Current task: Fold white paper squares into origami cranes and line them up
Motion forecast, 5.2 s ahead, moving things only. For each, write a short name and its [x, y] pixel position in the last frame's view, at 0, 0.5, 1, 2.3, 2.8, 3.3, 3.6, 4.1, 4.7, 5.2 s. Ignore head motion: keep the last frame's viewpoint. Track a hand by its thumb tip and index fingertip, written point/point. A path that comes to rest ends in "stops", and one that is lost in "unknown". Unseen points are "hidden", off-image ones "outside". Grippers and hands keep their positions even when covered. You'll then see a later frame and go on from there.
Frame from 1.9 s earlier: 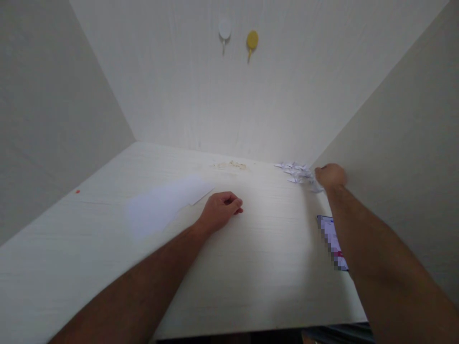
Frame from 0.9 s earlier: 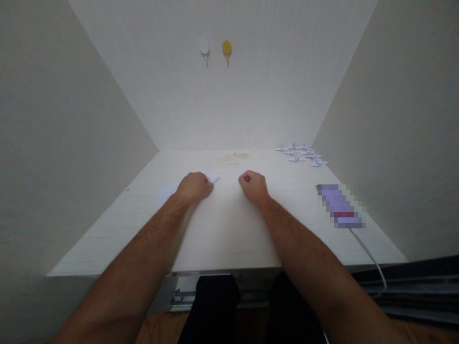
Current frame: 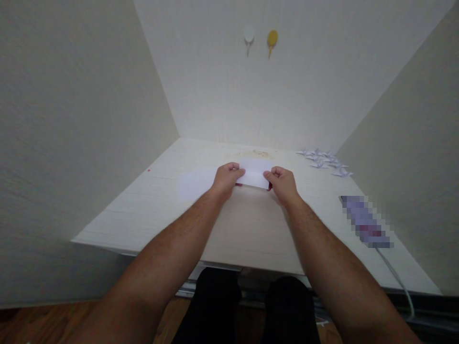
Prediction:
white paper square: [254, 174] [255, 169] [261, 163] [259, 171] [259, 171] [256, 172] [260, 191] [260, 188] stops
left hand: [248, 172]/[242, 171] [246, 173]/[240, 171] [251, 163]/[251, 160] [253, 167]/[252, 171] [253, 167]/[252, 171] [251, 168]/[249, 172] [256, 181]/[252, 186] [260, 177]/[255, 178] [261, 177]/[259, 177] [255, 172]/[253, 175]
right hand: [264, 172]/[270, 179] [261, 182]/[261, 173] [268, 168]/[267, 167] [263, 169]/[264, 171] [264, 169]/[265, 172] [263, 171]/[266, 167] [256, 181]/[258, 182] [258, 177]/[262, 182] [260, 174]/[263, 177] [258, 173]/[265, 179]

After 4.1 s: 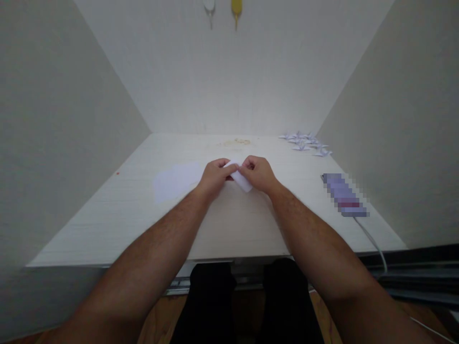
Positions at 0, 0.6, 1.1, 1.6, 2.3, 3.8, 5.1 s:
white paper square: [240, 178] [239, 177] [238, 178] [239, 175] [253, 164] [242, 169] [242, 169]
white origami crane: [284, 136] [284, 136] [284, 136] [284, 136] [284, 136] [273, 130] [261, 127]
left hand: [240, 166]/[236, 169] [241, 167]/[239, 167] [234, 162]/[232, 166] [237, 161]/[233, 161] [247, 173]/[245, 180] [236, 166]/[232, 175] [236, 168]/[231, 176]
right hand: [239, 167]/[243, 172] [239, 164]/[243, 166] [238, 163]/[246, 168] [240, 161]/[247, 166] [256, 151]/[262, 159] [280, 131]/[287, 127] [294, 133]/[298, 132]

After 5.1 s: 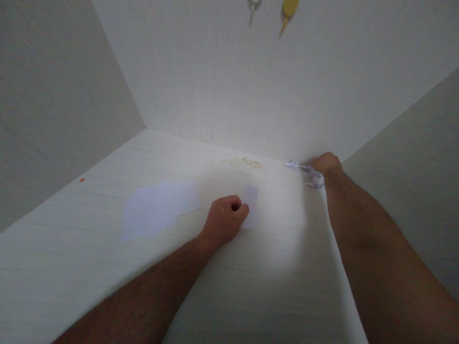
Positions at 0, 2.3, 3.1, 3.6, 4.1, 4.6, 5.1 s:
white paper square: [250, 206] [250, 206] [250, 206] [250, 206] [251, 217] [257, 201] [243, 213]
left hand: [245, 206]/[237, 217] [245, 206]/[237, 217] [246, 206]/[237, 217] [253, 208]/[243, 216] [259, 221]/[251, 222] [242, 206]/[238, 209] [252, 210]/[244, 213]

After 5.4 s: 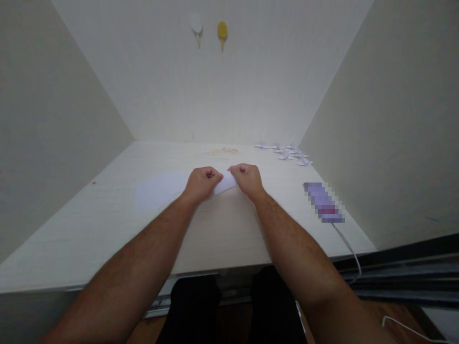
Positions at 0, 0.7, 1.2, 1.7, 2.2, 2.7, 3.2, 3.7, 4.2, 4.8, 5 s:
white paper square: [225, 183] [225, 181] [217, 171] [224, 176] [225, 176] [225, 177] [222, 175] [224, 168] [220, 167] [221, 164] [225, 165]
left hand: [224, 176]/[221, 180] [220, 176]/[217, 176] [217, 176]/[212, 180] [220, 176]/[219, 177] [222, 176]/[220, 178] [221, 176]/[220, 178] [217, 173]/[216, 176] [216, 170]/[214, 174] [213, 170]/[214, 172] [215, 168]/[213, 174] [217, 171]/[214, 175]
right hand: [230, 167]/[230, 173] [226, 178]/[225, 172] [222, 179]/[222, 179] [224, 171]/[228, 174] [225, 172]/[228, 175] [224, 172]/[228, 175] [222, 173]/[229, 177] [215, 179]/[221, 179] [214, 177]/[218, 172] stops

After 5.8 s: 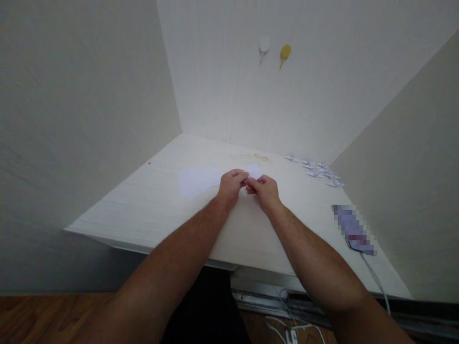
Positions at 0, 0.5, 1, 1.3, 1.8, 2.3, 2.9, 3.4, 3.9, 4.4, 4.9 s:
white paper square: [253, 173] [251, 173] [252, 173] [252, 170] [250, 172] [245, 174] [252, 173] [252, 174] [249, 177] stops

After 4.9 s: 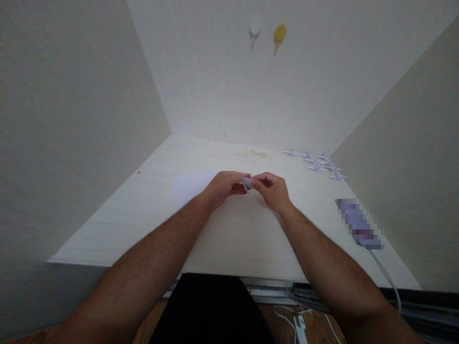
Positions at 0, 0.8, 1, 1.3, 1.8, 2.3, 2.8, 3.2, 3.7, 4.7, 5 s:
white paper square: [247, 183] [249, 192] [247, 192] [247, 192] [244, 194] [241, 194] [242, 195] [243, 196] [242, 196] [245, 192] [246, 184]
left hand: [248, 178]/[251, 178] [247, 184]/[247, 187] [246, 184]/[247, 187] [246, 185]/[246, 188] [244, 184]/[244, 187] [244, 183]/[244, 185] [246, 184]/[244, 186] [247, 186]/[245, 189] [245, 186]/[244, 190] [243, 183]/[243, 186] [240, 177]/[239, 181]
right hand: [250, 183]/[251, 182] [256, 180]/[255, 183] [256, 180]/[256, 184] [252, 184]/[253, 184] [251, 186]/[248, 183] [253, 192]/[248, 188] [252, 193]/[248, 189] [246, 188]/[250, 191] [246, 190]/[251, 196] [249, 189]/[254, 194] [258, 179]/[258, 183]

